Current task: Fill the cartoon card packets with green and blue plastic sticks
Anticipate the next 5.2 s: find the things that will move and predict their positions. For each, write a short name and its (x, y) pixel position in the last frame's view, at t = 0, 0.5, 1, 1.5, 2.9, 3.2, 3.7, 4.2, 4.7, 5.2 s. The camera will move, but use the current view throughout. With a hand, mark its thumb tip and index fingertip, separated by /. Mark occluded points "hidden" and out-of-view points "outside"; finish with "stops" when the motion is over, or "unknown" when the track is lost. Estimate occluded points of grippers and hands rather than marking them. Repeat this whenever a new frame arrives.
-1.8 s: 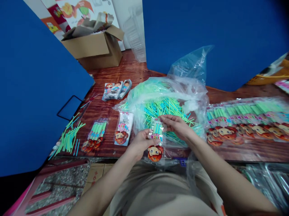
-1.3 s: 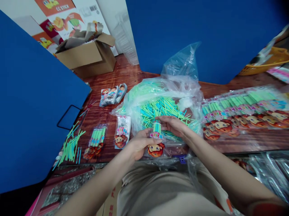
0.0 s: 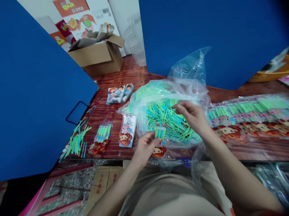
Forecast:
left hand: (162, 137)/(161, 135) (157, 133)/(162, 136) (157, 131)/(161, 138) (164, 136)/(160, 138) (164, 137)/(158, 141) (163, 135)/(159, 138) (165, 137)/(161, 140) (165, 137)/(161, 140) (164, 138)/(162, 138) (164, 136)/(162, 137)
right hand: (180, 106)/(176, 108) (167, 123)/(166, 119) (166, 122)/(163, 117) (160, 126)/(162, 128) (159, 129)/(162, 131) (163, 122)/(162, 126) (161, 127)/(161, 126) (160, 128)/(160, 128) (166, 128)/(165, 126) (167, 124)/(166, 124)

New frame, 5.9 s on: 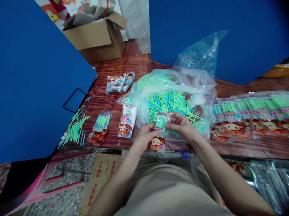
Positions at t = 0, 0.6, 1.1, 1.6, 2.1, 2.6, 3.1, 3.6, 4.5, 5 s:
cartoon card packet: (159, 133) (159, 133) (159, 132) (160, 133) (160, 133) (162, 133) (162, 134) (100, 126) (97, 128) (97, 128)
left hand: (165, 132)/(163, 128) (166, 131)/(163, 129) (167, 132)/(163, 128) (165, 130)/(162, 130) (164, 128)/(161, 128) (165, 129)/(161, 130) (165, 130)/(162, 131) (103, 120)/(100, 123) (127, 114)/(123, 116) (122, 114)/(122, 116)
right hand: (166, 127)/(167, 117) (165, 127)/(166, 115) (164, 126)/(165, 114) (163, 126)/(165, 113) (164, 124)/(166, 113) (164, 124)/(166, 114) (165, 122)/(166, 114) (168, 119)/(168, 115) stops

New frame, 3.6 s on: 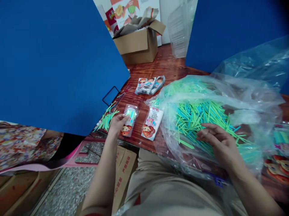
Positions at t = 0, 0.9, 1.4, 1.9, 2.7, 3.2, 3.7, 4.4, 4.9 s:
cartoon card packet: (152, 124) (152, 124) (153, 122) (182, 157) (188, 160) (176, 154) (176, 149) (177, 141) (178, 143)
left hand: (133, 116)/(129, 118) (153, 115)/(148, 116) (150, 114)/(150, 116) (184, 144)/(186, 149) (194, 146)/(194, 147) (182, 139)/(181, 141) (182, 135)/(180, 138) (181, 127)/(180, 130) (184, 129)/(183, 131)
right hand: (203, 131)/(202, 126) (200, 132)/(199, 129) (202, 131)/(201, 128) (191, 142)/(190, 139) (195, 142)/(200, 146) (221, 115)/(218, 116) (208, 108)/(210, 107) (204, 119)/(217, 126) (205, 119)/(206, 126)

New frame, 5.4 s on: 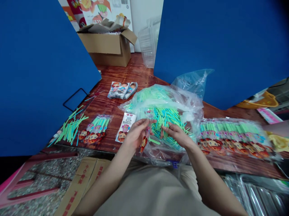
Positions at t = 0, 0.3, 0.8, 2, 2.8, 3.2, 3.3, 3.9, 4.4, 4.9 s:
cartoon card packet: (145, 134) (150, 128) (148, 131) (159, 139) (158, 139) (157, 139) (158, 139) (160, 139) (160, 138) (160, 135)
bunch of green and blue sticks: (165, 130) (162, 134) (179, 119) (167, 124) (161, 132) (160, 133) (161, 133) (162, 132) (161, 130) (161, 127)
left hand: (151, 121)/(150, 124) (156, 115)/(156, 118) (153, 120)/(150, 121) (164, 130)/(161, 129) (162, 127)/(161, 130) (163, 127)/(161, 131) (163, 127)/(161, 131) (168, 137)/(163, 135) (167, 136)/(161, 137) (166, 134)/(161, 132)
right hand: (162, 127)/(162, 137) (157, 134)/(160, 142) (179, 115)/(178, 116) (171, 116)/(164, 122) (166, 127)/(163, 126) (165, 129)/(165, 130) (166, 129)/(165, 129) (167, 128)/(167, 128) (163, 131)/(166, 120) (162, 130)/(167, 117)

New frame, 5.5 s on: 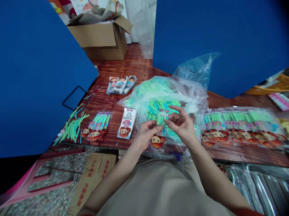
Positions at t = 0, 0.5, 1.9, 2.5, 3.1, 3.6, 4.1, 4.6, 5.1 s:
cartoon card packet: (160, 130) (161, 128) (150, 129) (146, 129) (157, 134) (159, 134) (160, 135) (160, 137) (156, 136)
bunch of green and blue sticks: (160, 121) (161, 120) (152, 123) (149, 124) (162, 128) (163, 128) (165, 129) (164, 131) (161, 129)
few green and blue sticks: hidden hidden hidden (171, 111) (175, 108) (174, 112) (173, 116) (166, 129) hidden
left hand: (165, 127)/(162, 125) (164, 123)/(160, 125) (151, 123)/(148, 125) (148, 122)/(145, 123) (162, 125)/(158, 126) (163, 125)/(160, 126) (165, 125)/(162, 127) (164, 125)/(162, 129) (156, 123)/(157, 127)
right hand: (165, 120)/(169, 108) (165, 120)/(169, 108) (177, 109)/(177, 108) (170, 112)/(170, 113) (177, 107)/(180, 103) (176, 109)/(180, 106) (174, 112)/(180, 108) (167, 124)/(164, 125) (168, 123)/(167, 118)

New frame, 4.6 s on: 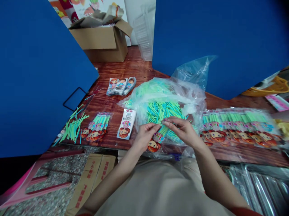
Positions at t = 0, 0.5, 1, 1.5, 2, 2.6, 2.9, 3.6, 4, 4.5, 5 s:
cartoon card packet: (158, 137) (155, 136) (87, 130) (89, 129) stops
cartoon card packet: (126, 124) (126, 124) (126, 124) (126, 124) (126, 124) (126, 124) (125, 125) (144, 139) (154, 143) (151, 137) (152, 137)
left hand: (162, 125)/(161, 129) (155, 124)/(155, 127) (95, 117)/(93, 122) (115, 118)/(113, 116) (127, 118)/(123, 119) (127, 119)/(123, 119) (119, 117)/(119, 117) (149, 127)/(150, 130) (157, 131)/(156, 133) (152, 125)/(151, 126) (154, 126)/(154, 127)
right hand: (165, 125)/(163, 125) (166, 124)/(165, 118) (152, 128)/(151, 126) (143, 136)/(139, 135) (148, 137)/(143, 136) (148, 136)/(143, 135) (149, 136)/(144, 135) (153, 125)/(154, 124) (160, 127)/(162, 129) (176, 113)/(175, 113) (172, 113)/(171, 111)

